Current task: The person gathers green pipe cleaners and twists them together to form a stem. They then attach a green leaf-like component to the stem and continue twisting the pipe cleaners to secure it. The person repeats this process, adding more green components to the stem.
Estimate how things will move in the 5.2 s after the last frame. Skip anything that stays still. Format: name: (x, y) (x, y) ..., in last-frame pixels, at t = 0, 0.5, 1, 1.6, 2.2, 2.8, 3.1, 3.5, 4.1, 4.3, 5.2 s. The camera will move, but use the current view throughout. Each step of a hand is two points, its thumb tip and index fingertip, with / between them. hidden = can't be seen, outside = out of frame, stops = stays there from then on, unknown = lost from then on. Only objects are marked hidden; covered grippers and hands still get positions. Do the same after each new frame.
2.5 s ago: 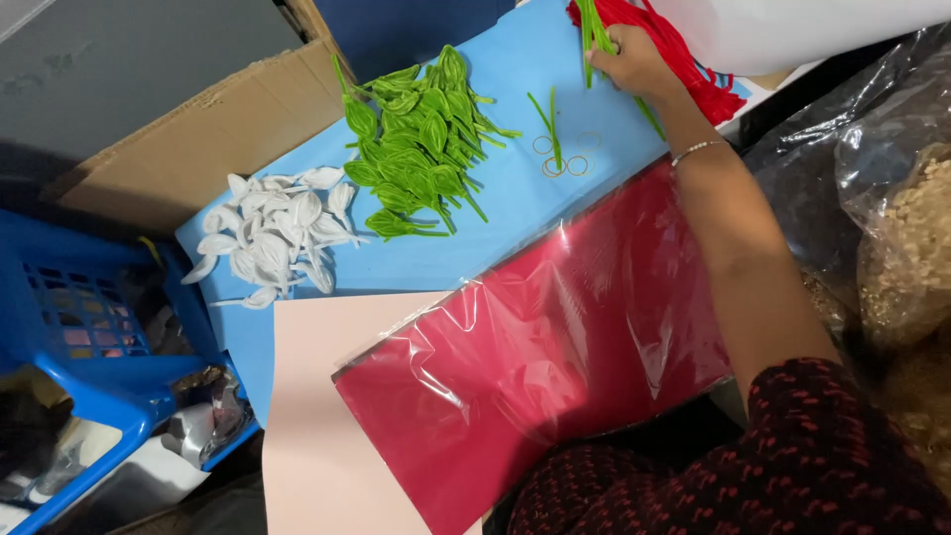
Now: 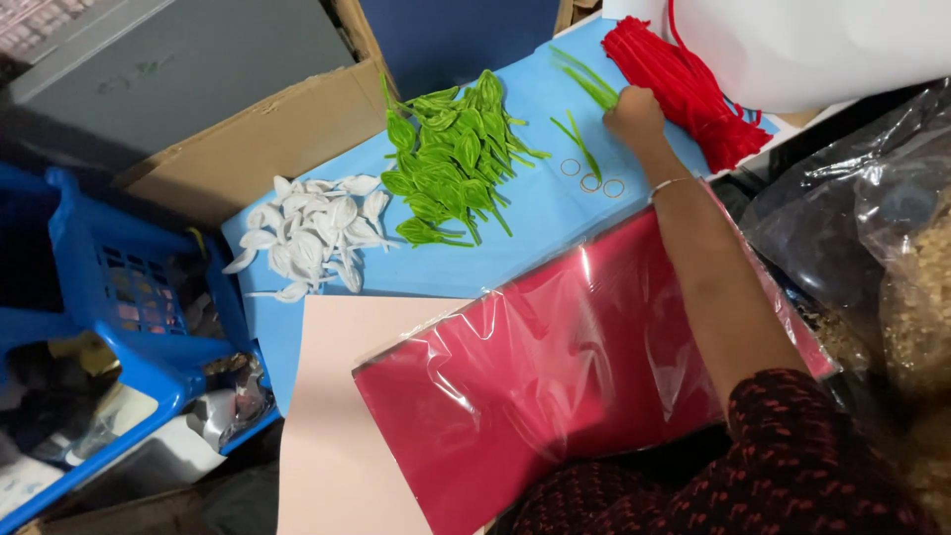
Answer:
green pipe cleaner: (591, 85) (503, 243) (440, 346) (459, 350) (465, 375) (468, 380) (469, 384) (500, 404) (491, 412) (495, 413) (476, 397)
green pipe cleaner: (591, 85) (514, 265) (560, 102) (504, 345) (527, 462) stops
green pipe cleaner: (591, 85) (514, 260) (560, 100) (505, 341) (522, 450) stops
right hand: (616, 111)/(623, 107) (500, 273)/(497, 263) (577, 142)/(583, 140) (537, 339)/(521, 324) (526, 404)/(522, 372) (532, 396)/(536, 381) (531, 421)/(530, 425) (535, 447)/(513, 445) (518, 463)/(500, 455) (517, 459)/(501, 449) (489, 421)/(488, 418)

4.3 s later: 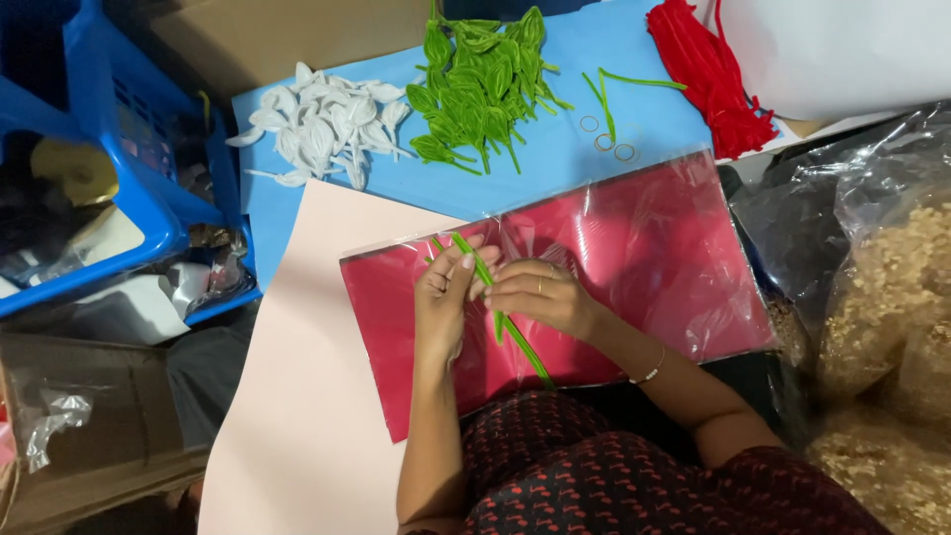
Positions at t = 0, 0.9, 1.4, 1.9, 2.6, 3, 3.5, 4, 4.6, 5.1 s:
green pipe cleaner: (484, 275) (472, 254) (499, 279) (511, 285) (499, 307) (522, 298) (495, 282) (493, 300) (487, 311) (480, 319)
left hand: (468, 258)/(478, 238) (474, 258)/(476, 234) (505, 278)/(520, 269) (521, 290)/(527, 279) (511, 309)/(514, 305) (511, 318)/(515, 297) (504, 289)/(502, 276) (493, 297)/(504, 285) (487, 316)/(493, 298) (483, 331)/(472, 319)
right hand: (497, 310)/(484, 302) (478, 279)/(478, 276) (504, 287)/(501, 282) (524, 287)/(521, 298) (522, 302)/(517, 305) (516, 309)/(519, 276) (507, 300)/(502, 299) (502, 320)/(503, 328) (501, 329)/(501, 337) (493, 337)/(493, 347)

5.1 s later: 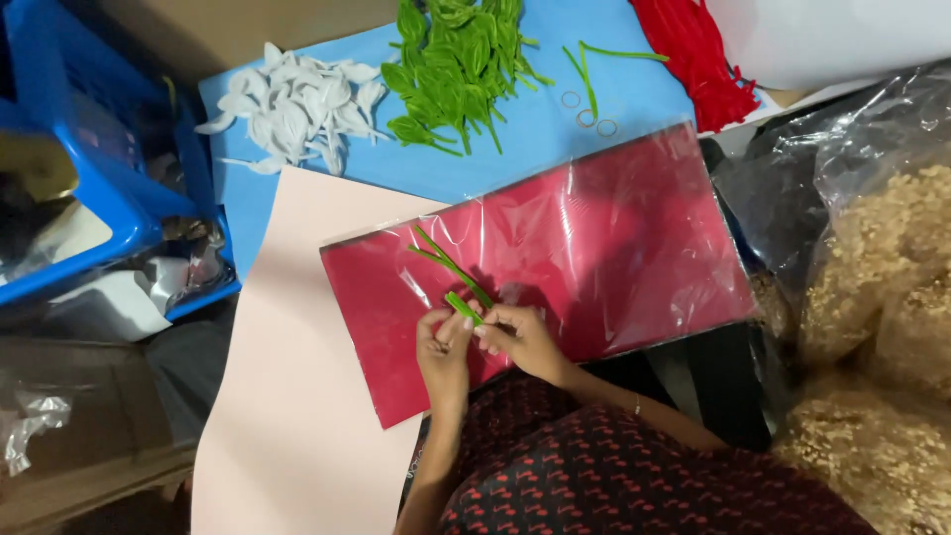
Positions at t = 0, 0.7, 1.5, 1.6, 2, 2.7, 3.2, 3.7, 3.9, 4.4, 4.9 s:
green pipe cleaner: (465, 309) (431, 333) (419, 325) (422, 321) (446, 280) (455, 284) (480, 293) (482, 285) (479, 284) (480, 289) (466, 282)
green pipe cleaner: (474, 287) (474, 287) (476, 292) (479, 287) (507, 329) (473, 297) (478, 271) (480, 271) (482, 274) (482, 275) (476, 282)
left hand: (469, 321)/(457, 310) (440, 331)/(440, 310) (428, 324)/(426, 304) (433, 319)/(431, 299) (451, 280)/(453, 262) (446, 258)/(456, 249) (475, 270)/(485, 258) (468, 264)/(488, 250) (467, 264)/(484, 248) (466, 268)/(484, 248) (458, 262)/(473, 248)
right hand: (479, 327)/(479, 337) (464, 336)/(465, 345) (483, 291)/(484, 281) (484, 282)/(486, 270) (486, 297)/(482, 280) (496, 324)/(483, 322) (502, 309)/(509, 322) (503, 305)/(511, 318) (504, 308)/(513, 320) (503, 309)/(512, 322) (502, 303)/(503, 307)

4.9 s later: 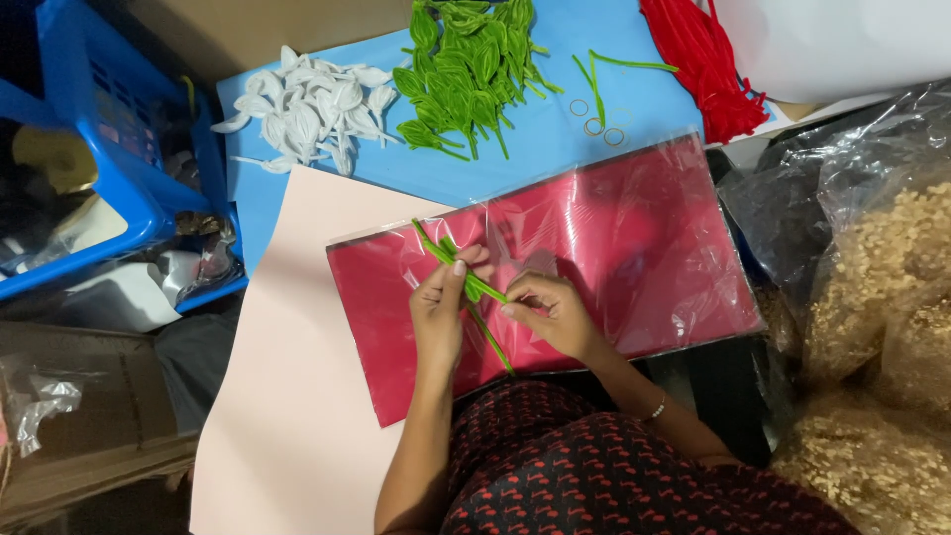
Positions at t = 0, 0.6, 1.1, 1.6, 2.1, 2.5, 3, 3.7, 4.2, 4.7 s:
green pipe cleaner: (468, 282) (452, 273) (462, 288) (455, 281) (446, 285) (482, 290) (476, 294) (475, 284) stops
green pipe cleaner: (473, 278) (459, 279) (478, 303) (467, 288) (456, 295) (492, 307) (484, 299) stops
left hand: (461, 263)/(476, 249) (453, 270)/(468, 261) (482, 295)/(496, 292) (465, 279)/(481, 272) (441, 274)/(459, 264) (478, 281)/(494, 267) (478, 281)/(490, 268) (483, 279)/(498, 269) (488, 282)/(513, 290) (487, 285)/(503, 275)
right hand: (503, 305)/(505, 308) (504, 305)/(516, 295) (504, 305)/(528, 276) (502, 302)/(510, 288) (515, 319)/(510, 314) (517, 332)/(492, 318) (495, 316)/(492, 313) (491, 313)/(499, 306) (497, 314)/(505, 312) (490, 312)/(496, 288)

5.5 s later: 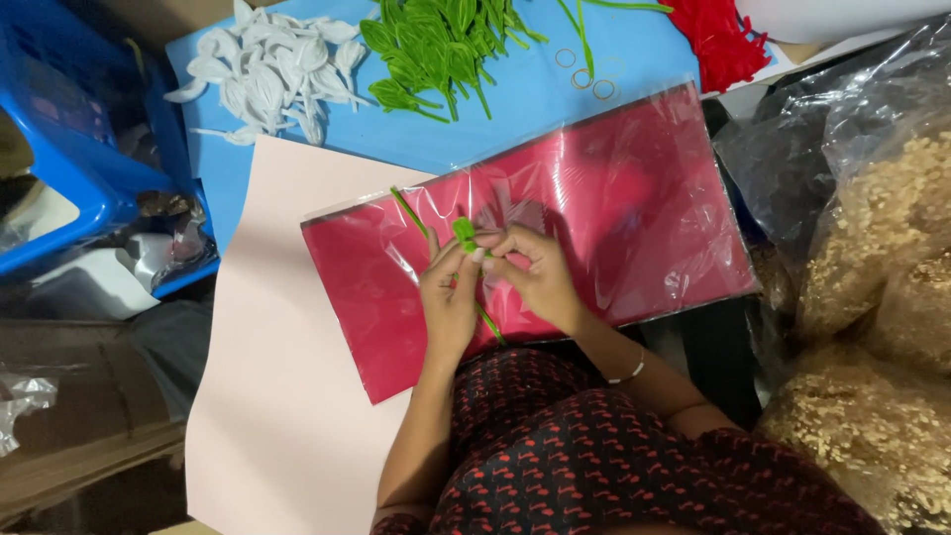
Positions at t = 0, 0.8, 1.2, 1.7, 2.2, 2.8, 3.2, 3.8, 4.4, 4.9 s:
green pipe cleaner: (467, 238) (458, 244) (458, 242) (473, 260) (475, 260) (476, 266) (477, 251) (475, 243) (474, 264) (467, 270)
green pipe cleaner: (473, 250) (475, 250) (488, 230) (498, 271) (489, 253) (480, 265) (480, 252) (478, 244) (479, 264) (472, 270)
left hand: (479, 248)/(498, 240) (462, 246)/(478, 234) (469, 249)/(475, 227) (477, 263)/(490, 245) (492, 279)/(507, 265) (504, 284)/(514, 268) (491, 252)/(504, 239) (491, 250)/(499, 233) (493, 271)/(483, 232) (470, 260)/(472, 247)
right hand: (475, 265)/(485, 258) (486, 259)/(488, 239) (518, 223)/(515, 205) (509, 261)/(501, 249) (495, 262)/(477, 236) (482, 247)/(476, 237) (478, 230)/(473, 220) (487, 266)/(474, 274) (481, 281)/(483, 298) (479, 285)/(483, 310)

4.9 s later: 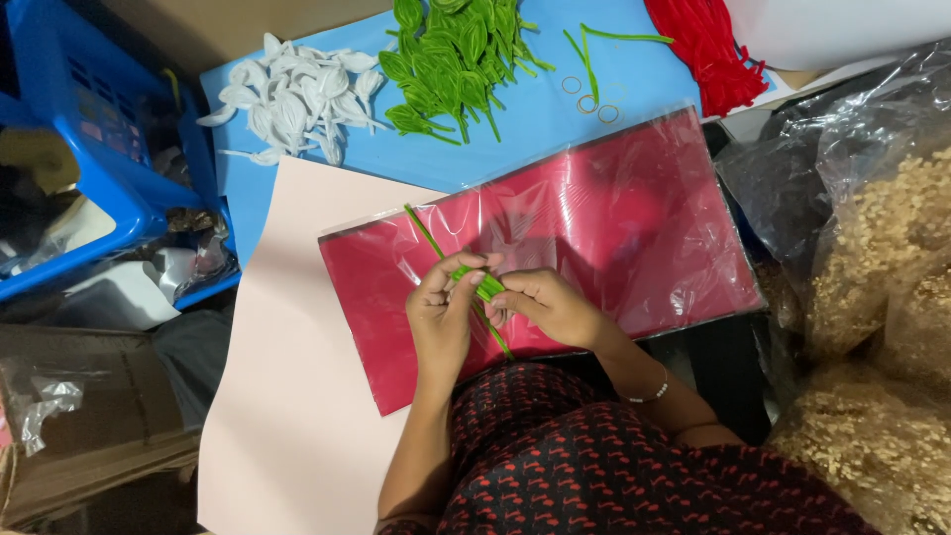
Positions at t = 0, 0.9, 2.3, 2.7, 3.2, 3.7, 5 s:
green pipe cleaner: (478, 281) (492, 261) (412, 287) (415, 269) (426, 268) (430, 265) (421, 262)
green pipe cleaner: (483, 281) (496, 261) (415, 287) (418, 268) (429, 268) (433, 265) (424, 261)
green pipe cleaner: (459, 282) (459, 282) (464, 275) (450, 325) (448, 285) (451, 284) (443, 275)
left hand: (481, 272)/(483, 259) (495, 270)/(515, 273) (412, 278)/(412, 262) (412, 254)/(416, 237) (430, 260)/(431, 243) (434, 262)/(438, 244) (419, 255)/(436, 255)
right hand: (490, 297)/(493, 320) (496, 278)/(486, 293) (479, 303)/(468, 301) (480, 371)/(469, 370) (459, 300)/(457, 304) (460, 294)/(458, 297) (471, 306)/(473, 294)

